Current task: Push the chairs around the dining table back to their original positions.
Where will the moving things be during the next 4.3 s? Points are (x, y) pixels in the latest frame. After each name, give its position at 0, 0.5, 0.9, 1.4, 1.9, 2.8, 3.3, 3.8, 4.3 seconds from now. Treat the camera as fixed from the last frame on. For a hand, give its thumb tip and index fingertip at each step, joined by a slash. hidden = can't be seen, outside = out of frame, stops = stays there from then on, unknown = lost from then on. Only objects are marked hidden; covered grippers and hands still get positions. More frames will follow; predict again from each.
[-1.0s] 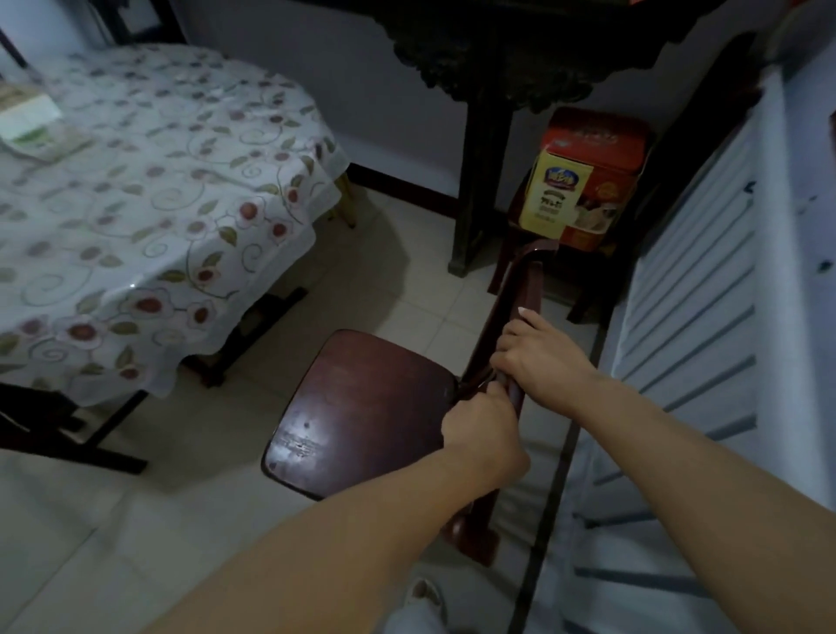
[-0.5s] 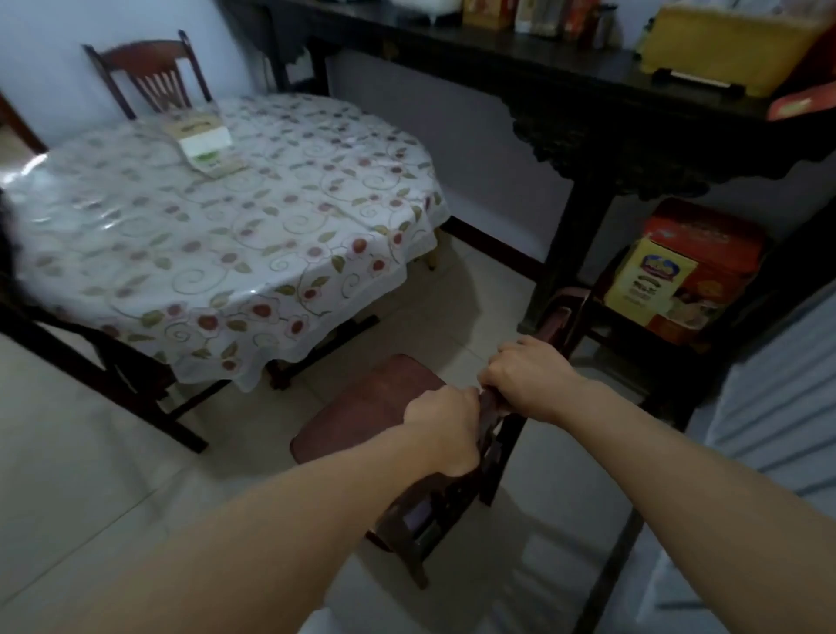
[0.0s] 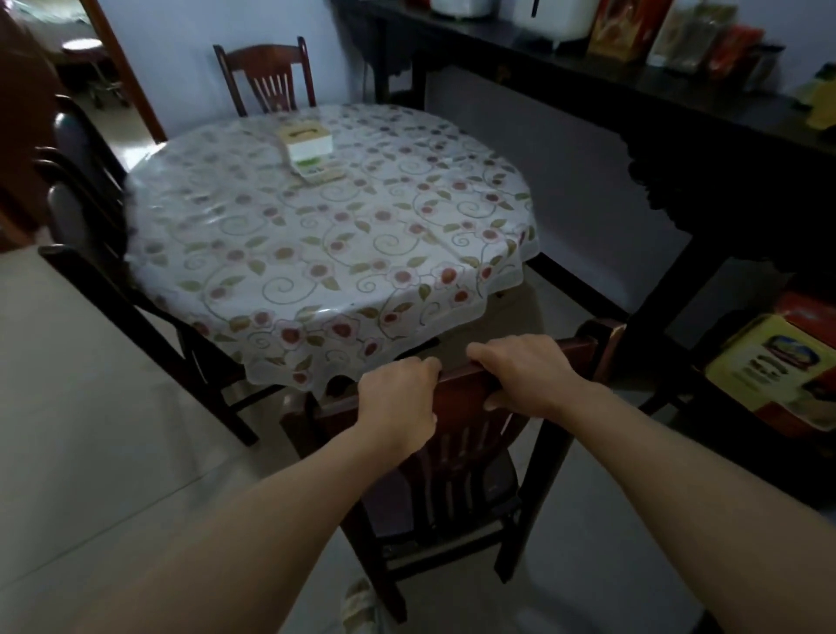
dark red wooden chair: (451, 451) (402, 348) (430, 307) (473, 306) (491, 347) (525, 320) (509, 300) (506, 297) (515, 296)
left hand: (437, 400)/(432, 378) (398, 296)/(391, 272) (409, 269)/(407, 240) (446, 295)/(438, 273) (471, 346)/(465, 321) (488, 340)/(491, 317) (476, 318)/(475, 292) (475, 314)/(472, 288) (495, 290)/(477, 263)
right hand: (479, 398)/(473, 357) (437, 300)/(428, 267) (441, 265)/(426, 231) (473, 286)/(460, 262) (500, 331)/(487, 310) (544, 294)/(527, 278) (527, 276)/(515, 260) (540, 287)/(527, 263) (528, 279)/(518, 247)

